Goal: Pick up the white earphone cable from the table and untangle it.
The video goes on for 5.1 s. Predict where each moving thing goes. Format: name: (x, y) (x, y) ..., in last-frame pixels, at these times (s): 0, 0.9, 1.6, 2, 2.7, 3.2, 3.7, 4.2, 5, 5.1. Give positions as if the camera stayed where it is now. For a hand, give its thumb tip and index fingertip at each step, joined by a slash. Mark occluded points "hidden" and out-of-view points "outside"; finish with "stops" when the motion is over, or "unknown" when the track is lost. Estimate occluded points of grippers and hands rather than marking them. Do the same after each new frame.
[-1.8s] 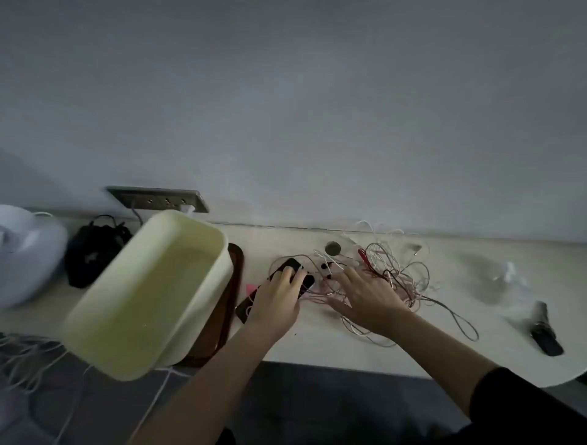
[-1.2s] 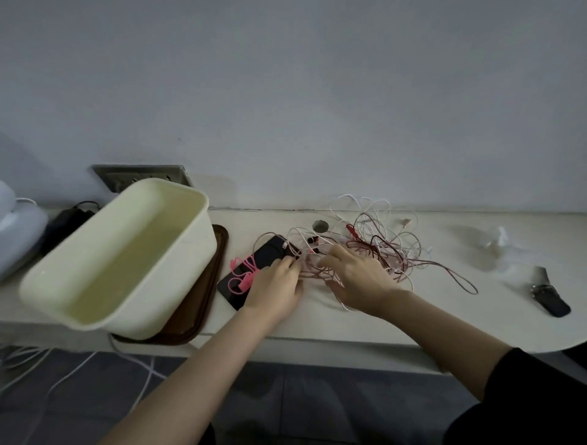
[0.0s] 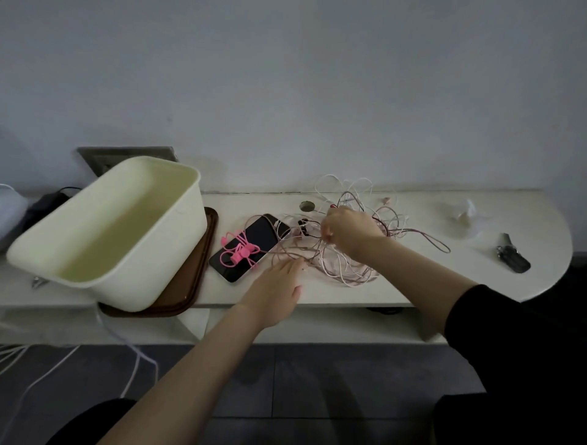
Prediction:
white earphone cable: (332, 255) (330, 229) (312, 226) (304, 234) (306, 240) (323, 240) (298, 225) (318, 246) (302, 218) (302, 220)
tangle of red and pink earphone cables: (362, 239) (349, 249) (349, 231) (335, 243) (350, 237) (347, 240) (339, 234) (345, 241) (334, 240) (334, 243)
left hand: (301, 281)/(304, 254) (331, 218)/(327, 211) (300, 197)/(316, 205) (272, 224)/(282, 229) (322, 262)/(315, 272) (321, 216)/(332, 226) (271, 194)/(283, 199) (314, 220)/(317, 207) (264, 196)/(272, 207) (270, 200)/(275, 208)
right hand: (329, 230)/(321, 233) (339, 200)/(334, 205) (314, 258)/(319, 242) (341, 225)/(345, 239) (325, 226)/(325, 246) (337, 227)/(333, 223) (329, 245)/(332, 261) (337, 228)/(336, 244) (345, 242)/(352, 237) (338, 251)/(344, 239)

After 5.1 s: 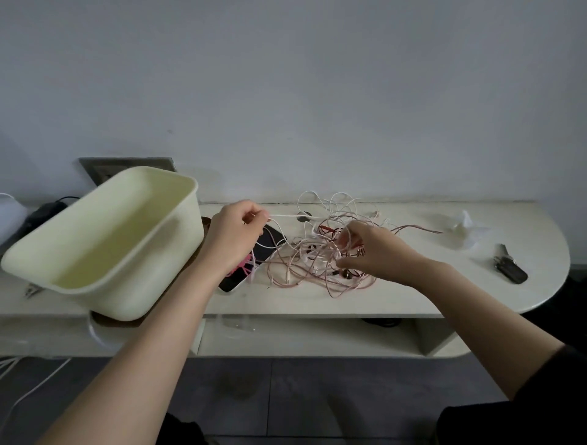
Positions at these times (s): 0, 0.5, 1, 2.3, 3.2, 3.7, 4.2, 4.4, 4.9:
white earphone cable: (298, 229) (298, 250) (308, 261) (302, 258) (311, 267) (312, 267) (315, 267) (312, 261) (304, 259)
tangle of red and pink earphone cables: (330, 252) (335, 255) (342, 261) (344, 252) (342, 258) (345, 260) (343, 261) (345, 258) (339, 266)
left hand: (265, 208)/(270, 216) (272, 231)/(280, 220) (315, 238)/(318, 251) (304, 242)/(295, 255) (317, 259)/(317, 264) (302, 266)/(307, 263) (310, 267)/(322, 262) (322, 274)/(326, 274) (312, 233)/(318, 235)
right hand: (333, 260)/(339, 248) (343, 215)/(334, 221) (326, 228)/(325, 226) (324, 262)/(318, 257) (333, 216)/(325, 222) (336, 242)/(338, 250) (329, 243)/(331, 256) (346, 198)/(335, 209) (352, 221)/(338, 206)

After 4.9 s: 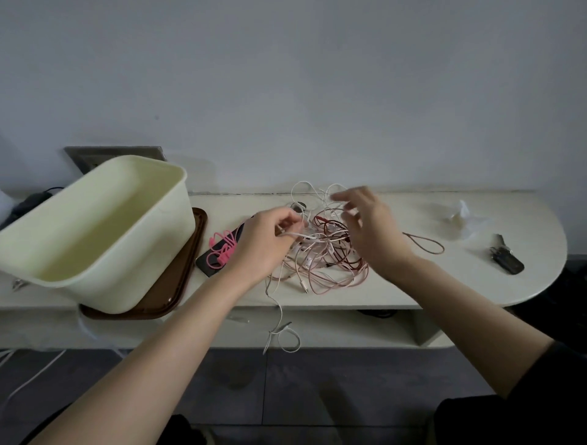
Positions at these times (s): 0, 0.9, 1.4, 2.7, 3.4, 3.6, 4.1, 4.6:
white earphone cable: (295, 250) (294, 224) (301, 235) (281, 297) (294, 275) (296, 270) (308, 299) (324, 258)
left hand: (304, 223)/(310, 225) (272, 199)/(282, 200) (286, 211)/(295, 214) (237, 255)/(249, 259) (255, 285)/(258, 284) (270, 327)/(273, 322) (300, 297)/(298, 314) (292, 240)/(269, 237)
right hand: (345, 210)/(331, 196) (370, 200)/(363, 210) (361, 178)/(358, 185) (333, 322)/(329, 324) (370, 188)/(354, 210) (363, 206)/(345, 229) (298, 307)/(291, 292) (342, 220)/(341, 229)

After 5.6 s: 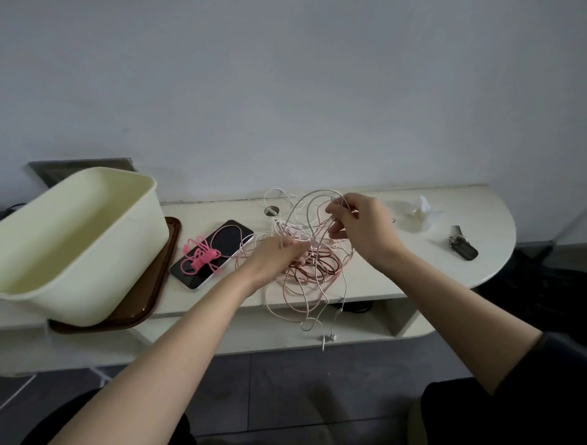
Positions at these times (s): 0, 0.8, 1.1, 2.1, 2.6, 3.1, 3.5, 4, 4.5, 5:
white earphone cable: (316, 240) (316, 258) (315, 259) (319, 253) (314, 264) (316, 260) (315, 258) (309, 312) (295, 297) (306, 307)
left hand: (309, 240)/(305, 262) (305, 252)/(307, 253) (305, 242)/(309, 243) (306, 247)/(301, 261) (282, 232)/(301, 238) (289, 256)/(299, 248) (283, 232)/(286, 243) (284, 271)/(274, 256) (276, 272)/(275, 271) (294, 279)/(304, 283)
right hand: (333, 206)/(328, 213) (320, 238)/(324, 250) (303, 249)/(308, 253) (335, 212)/(335, 220) (317, 251)/(321, 264) (324, 228)/(324, 240) (320, 230)/(324, 236) (292, 286)/(294, 300) (301, 274)/(308, 285) (292, 265)/(296, 274)

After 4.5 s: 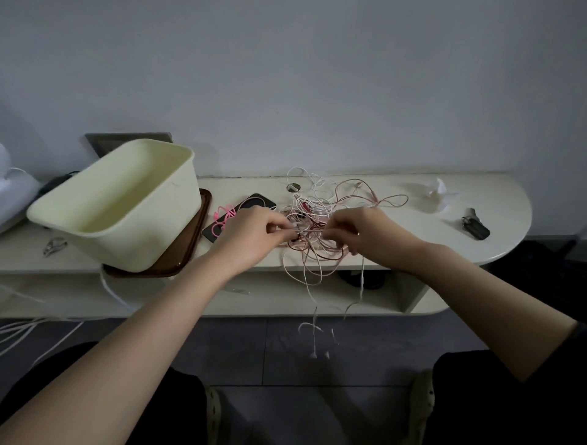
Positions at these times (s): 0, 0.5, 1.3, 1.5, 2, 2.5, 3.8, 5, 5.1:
white earphone cable: (314, 252) (323, 259) (307, 263) (304, 268) (332, 232) (310, 272) (290, 227) stops
left hand: (298, 230)/(297, 231) (314, 236)/(322, 240) (315, 237)/(322, 261) (314, 220)/(315, 243) (295, 244)/(295, 268) (311, 235)/(300, 253) (264, 178)/(282, 169) (294, 195)/(321, 191) (288, 187)/(315, 182)
right hand: (320, 232)/(326, 241) (313, 221)/(316, 230) (355, 214)/(348, 216) (311, 227)/(302, 233) (400, 208)/(383, 209) (311, 240)/(307, 243) (300, 239)/(302, 252) (310, 214)/(297, 234) (308, 215)/(303, 238)

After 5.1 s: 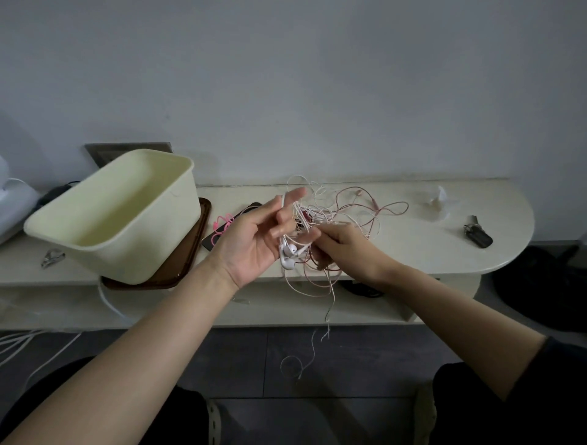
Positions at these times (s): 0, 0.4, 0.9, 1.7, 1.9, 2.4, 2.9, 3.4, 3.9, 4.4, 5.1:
white earphone cable: (293, 243) (280, 230) (298, 255) (277, 231) (300, 246) (298, 243) (274, 221) (290, 247) (273, 219) (286, 226) (284, 228)
left hand: (288, 199)/(316, 194) (273, 188)/(293, 185) (301, 230)/(319, 252) (284, 198)/(304, 201) (302, 234)/(307, 255) (304, 213)/(312, 236) (270, 183)/(289, 190) (308, 230)/(315, 255) (267, 179)/(292, 179) (290, 210)/(301, 230) (287, 198)/(318, 210)
right hand: (308, 227)/(304, 251) (299, 258)/(285, 264) (317, 223)/(320, 237) (293, 260)/(287, 272) (299, 248)/(298, 263) (315, 214)/(319, 218) (295, 259)/(286, 269) (305, 225)/(313, 243) (307, 229)/(300, 248) (286, 252)/(278, 263) (317, 215)/(312, 233)

